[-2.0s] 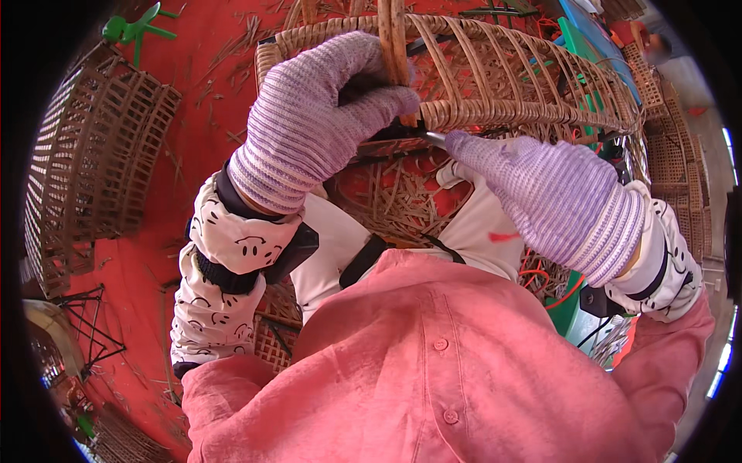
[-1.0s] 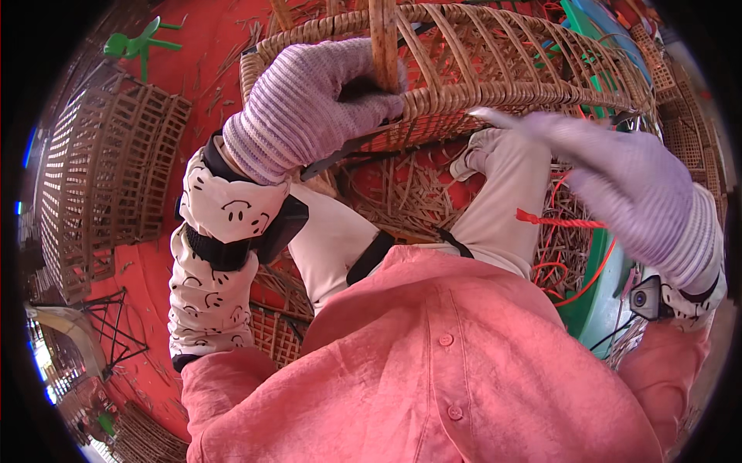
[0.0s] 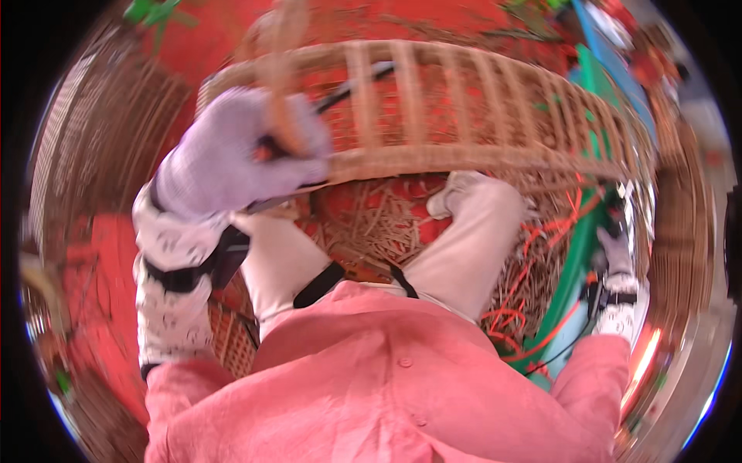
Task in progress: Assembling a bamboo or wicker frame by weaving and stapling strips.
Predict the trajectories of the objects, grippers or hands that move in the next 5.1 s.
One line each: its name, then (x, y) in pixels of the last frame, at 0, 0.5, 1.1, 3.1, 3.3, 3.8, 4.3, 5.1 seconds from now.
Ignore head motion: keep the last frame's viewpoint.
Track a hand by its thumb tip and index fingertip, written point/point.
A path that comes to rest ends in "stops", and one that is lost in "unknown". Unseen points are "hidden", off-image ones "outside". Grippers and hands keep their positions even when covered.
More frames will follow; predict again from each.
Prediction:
woven wicker frame: (435, 122) (399, 119) (415, 129) (418, 138) (415, 134) (412, 123) (432, 129) (432, 129)
gray pneumatic staple gun: (614, 220) (640, 231) (461, 262) (553, 294) (600, 286) (600, 268) (601, 292) (601, 292)
pair of long wicker strips: hidden hidden hidden hidden hidden (286, 9) outside (295, 24)
left hand: (312, 181)/(309, 163) (325, 163)/(324, 142) (330, 158)/(336, 133) (330, 170)/(352, 132) (324, 182)/(340, 128) (325, 180)/(319, 145) (299, 32)/(322, 15) (301, 42)/(320, 34)
right hand: (599, 230)/(610, 219) (628, 252)/(635, 231) (417, 302)/(419, 281) (523, 307)/(537, 285) (583, 292)/(591, 277) (592, 272)/(605, 270) (569, 215)/(585, 201) (387, 271)/(388, 226)

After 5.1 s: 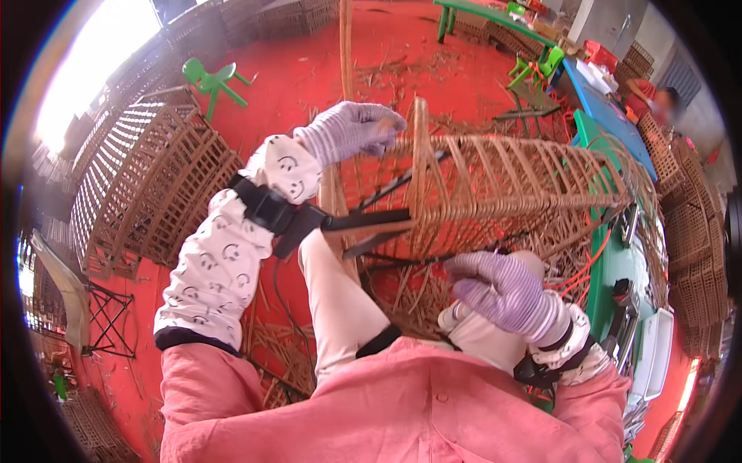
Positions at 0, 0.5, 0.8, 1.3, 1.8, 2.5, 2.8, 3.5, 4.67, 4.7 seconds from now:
woven wicker frame: (487, 191) (487, 191) (469, 209) (467, 205) (447, 203) (489, 206) (445, 191) (432, 166) stops
pair of long wicker strips: (386, 124) (397, 242) (387, 223) (403, 219) (380, 213) (360, 211) (367, 220) hidden (353, 189) (353, 191)
left hand: (387, 137)/(397, 132) (378, 193)/(397, 182) (357, 179)/(382, 153) (363, 182)/(368, 169) (373, 221)/(372, 218) (354, 221)/(355, 221) (356, 237)/(354, 236) (374, 228)/(385, 223) (378, 217)/(369, 222) (378, 219)/(369, 223)
right hand: (455, 290)/(451, 265) (398, 240)/(387, 261) (386, 276)/(376, 289) (389, 293)/(382, 281) (380, 270)/(383, 257) (524, 216)/(498, 224) (515, 179)/(498, 190) (374, 244)/(382, 215) (362, 195)/(384, 210) (360, 194)/(382, 210)

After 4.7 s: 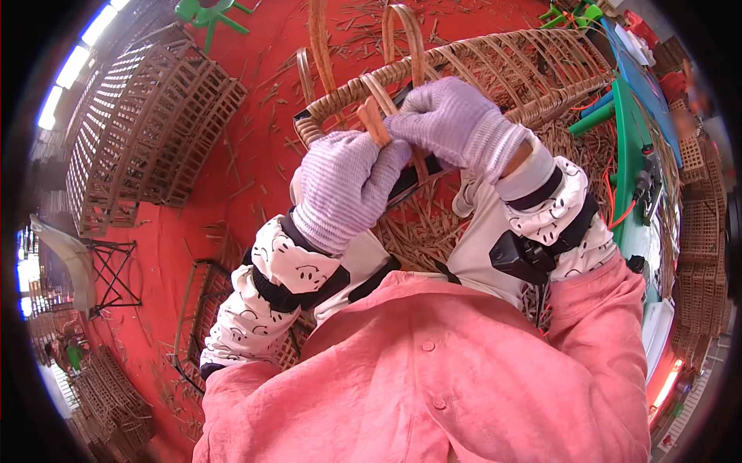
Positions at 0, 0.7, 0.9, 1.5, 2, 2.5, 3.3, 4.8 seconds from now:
woven wicker frame: (470, 93) (471, 91) (473, 86) (464, 94) (454, 90) (456, 93) (460, 92) (472, 83)
pair of long wicker strips: (373, 116) (334, 83) (341, 111) (421, 242) (377, 211) (408, 151) (392, 118) (402, 131)
left hand: (402, 151)/(390, 155) (366, 92)/(384, 106) (408, 147)/(411, 147) (413, 239)/(421, 223) (374, 145)/(377, 126) (375, 162)/(366, 151) (402, 146)/(392, 153) (318, 58)/(318, 111)
right hand: (380, 119)/(405, 140) (428, 181)/(433, 154) (424, 163)/(424, 134) (416, 175)/(398, 149) (401, 174)/(403, 145) (406, 183)/(398, 130) (374, 128)/(404, 130) (415, 156)/(417, 122)

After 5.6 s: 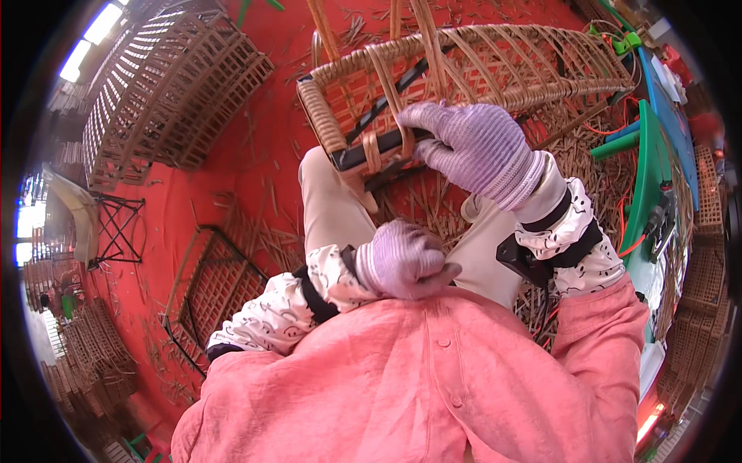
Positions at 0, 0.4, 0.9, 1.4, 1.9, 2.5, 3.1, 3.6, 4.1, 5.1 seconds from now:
woven wicker frame: (464, 81) (473, 81) (491, 84) (480, 89) (486, 88) (490, 92) (477, 97) (476, 106) (480, 100) (489, 100)
pair of long wicker strips: (373, 150) (383, 153) (335, 96) (329, 54) (329, 61) (350, 103) (430, 233) (429, 251) (371, 217) (433, 157)
left hand: (452, 272)/(417, 269) (372, 158)/(383, 133) (388, 124)/(393, 119) (385, 102)/(396, 98) (389, 106)/(399, 104) (410, 154)/(412, 157) (439, 232)/(443, 209) (417, 240)/(423, 218) (389, 151)/(407, 135) (421, 190)/(386, 178)
right hand: (422, 146)/(405, 115) (424, 154)/(414, 128) (394, 112)/(419, 133) (435, 162)/(429, 113) (419, 173)/(429, 125) (423, 172)/(422, 119) (426, 167)/(408, 119) (420, 189)/(413, 147) (414, 183)/(425, 139) (408, 182)/(422, 142)

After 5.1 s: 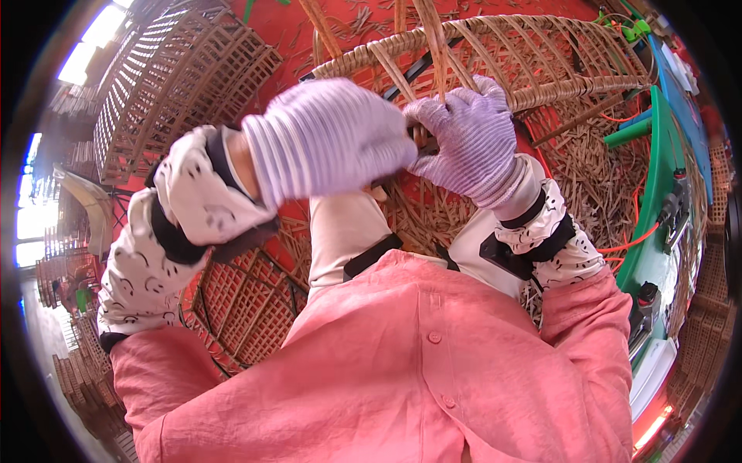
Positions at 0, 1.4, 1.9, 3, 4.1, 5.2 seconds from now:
woven wicker frame: (475, 72) (472, 83) (470, 79) (450, 95) (515, 122) (420, 91)
gray pneumatic staple gun: (643, 310) (643, 310) (643, 310) (643, 310) (633, 328) (639, 258)
pair of long wicker strips: (415, 130) (398, 151) (400, 152) (372, 158) hidden (378, 142)
left hand: (403, 162)/(369, 154) (364, 149)/(379, 142) (389, 173)/(373, 160) (350, 188)/(349, 181) (335, 155)/(325, 155) (363, 170)/(359, 164)
right hand: (397, 159)/(409, 118) (402, 170)/(411, 127) (399, 170)/(412, 129) (456, 160)/(473, 116) (631, 313)/(647, 316) (614, 335)/(617, 287)

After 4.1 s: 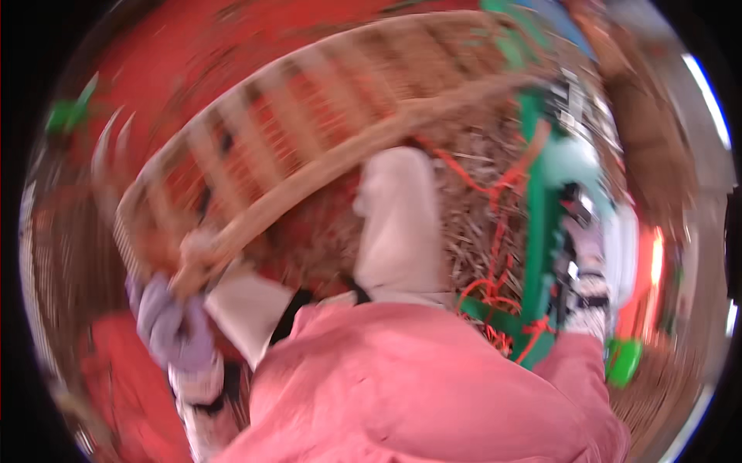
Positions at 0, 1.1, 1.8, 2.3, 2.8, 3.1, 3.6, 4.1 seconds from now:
woven wicker frame: (325, 139) (188, 223) (163, 235) (160, 233) (163, 243) (233, 181) (344, 126) (337, 117)
gray pneumatic staple gun: (577, 226) (549, 198) (330, 179) (274, 175) (317, 205) (537, 214) (564, 222) (561, 219)
left hand: (185, 299)/(177, 312) (212, 300)/(200, 309) (226, 303)/(206, 313) (225, 297)/(209, 309) (218, 303)/(197, 312) (205, 283)/(170, 251) (150, 271)/(161, 268) (131, 253)/(144, 239)
right hand: (567, 216)/(585, 206) (545, 309)/(525, 261) (309, 340)/(276, 284) (260, 364)/(235, 309) (329, 358)/(313, 325) (521, 282)/(512, 233) (570, 211)/(579, 209) (575, 290)/(593, 274)

